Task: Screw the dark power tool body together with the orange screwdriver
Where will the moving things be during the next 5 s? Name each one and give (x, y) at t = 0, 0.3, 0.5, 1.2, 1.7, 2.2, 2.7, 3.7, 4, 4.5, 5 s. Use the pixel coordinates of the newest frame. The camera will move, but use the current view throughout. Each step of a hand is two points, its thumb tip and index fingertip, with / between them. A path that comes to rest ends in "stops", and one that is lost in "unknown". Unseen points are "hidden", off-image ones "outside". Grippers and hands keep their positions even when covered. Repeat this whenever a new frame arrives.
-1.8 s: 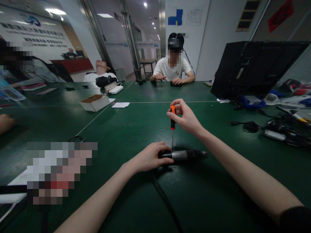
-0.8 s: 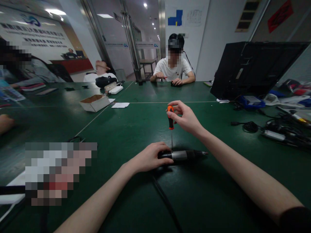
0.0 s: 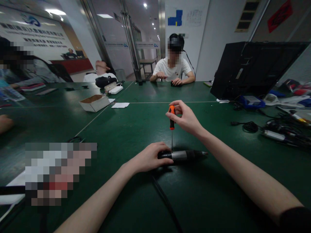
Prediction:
orange and black screwdriver: (172, 123) (174, 123) (169, 123) (170, 123) (172, 123) (172, 123) (175, 130) (175, 139) (180, 136) (191, 157) (252, 181)
dark corded power tool with silver band: (181, 156) (181, 156) (181, 156) (181, 156) (181, 156) (180, 156) (180, 156) (181, 156) (180, 158) (178, 163) (233, 172)
left hand: (174, 161)/(173, 155) (174, 161)/(173, 155) (174, 161)/(173, 155) (174, 161)/(173, 155) (174, 161)/(173, 155) (174, 162)/(173, 155) (174, 162)/(173, 156) (175, 165)/(173, 155) (170, 171)/(172, 156) (167, 177)/(172, 160) (169, 153)/(168, 154)
right hand: (167, 115)/(170, 108) (167, 114)/(172, 107) (168, 113)/(165, 107) (168, 114)/(165, 107) (166, 116)/(167, 109) (167, 113)/(166, 107) (169, 138)/(171, 136) (173, 148)/(174, 146) (177, 145)/(177, 141) (186, 167)/(182, 158) (240, 177)/(234, 168)

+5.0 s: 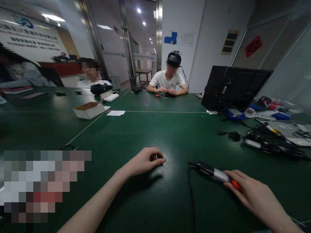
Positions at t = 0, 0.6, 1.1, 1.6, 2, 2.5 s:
orange and black screwdriver: (237, 185) (307, 173) (304, 170) (300, 167) (214, 162) (186, 158)
dark corded power tool with silver band: (220, 176) (288, 164) stops
right hand: (227, 181)/(222, 174) (290, 171)/(296, 171) unknown

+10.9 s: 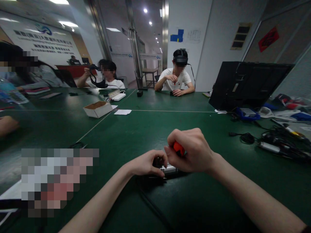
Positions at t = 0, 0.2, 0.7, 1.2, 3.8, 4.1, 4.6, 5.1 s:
orange and black screwdriver: (178, 149) (173, 151) (171, 152) (170, 153) (165, 159) (165, 160) (165, 157) (166, 154)
right hand: (167, 151)/(171, 150) (163, 154)/(166, 152) (160, 155)/(165, 153) (159, 156)/(164, 154) (161, 166)/(162, 159) (161, 163)/(159, 157) (163, 163)/(158, 154) (166, 162)/(161, 153)

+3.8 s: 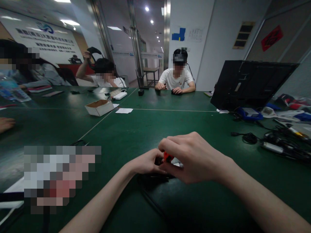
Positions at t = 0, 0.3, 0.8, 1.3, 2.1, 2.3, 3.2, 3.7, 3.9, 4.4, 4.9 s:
right hand: (164, 165)/(164, 157) (164, 161)/(161, 155) (165, 161)/(161, 153) (169, 160)/(164, 152) (165, 160)/(165, 154) (165, 163)/(166, 157) (172, 161)/(163, 152) (165, 159)/(165, 154) (170, 161)/(165, 155) (168, 161)/(165, 154) (167, 161)/(167, 155)

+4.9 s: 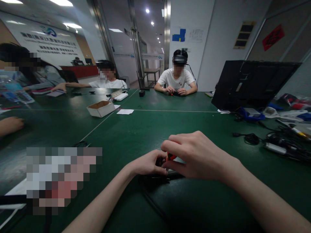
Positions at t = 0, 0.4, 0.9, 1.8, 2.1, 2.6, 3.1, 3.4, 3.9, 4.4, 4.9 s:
right hand: (168, 162)/(168, 156) (166, 162)/(168, 156) (167, 161)/(168, 156) (171, 162)/(166, 157) (169, 164)/(169, 158) (170, 160)/(169, 156) (167, 160)/(169, 155) (172, 161)/(167, 156) (172, 163)/(167, 157) (171, 162)/(172, 156) (169, 162)/(174, 158)

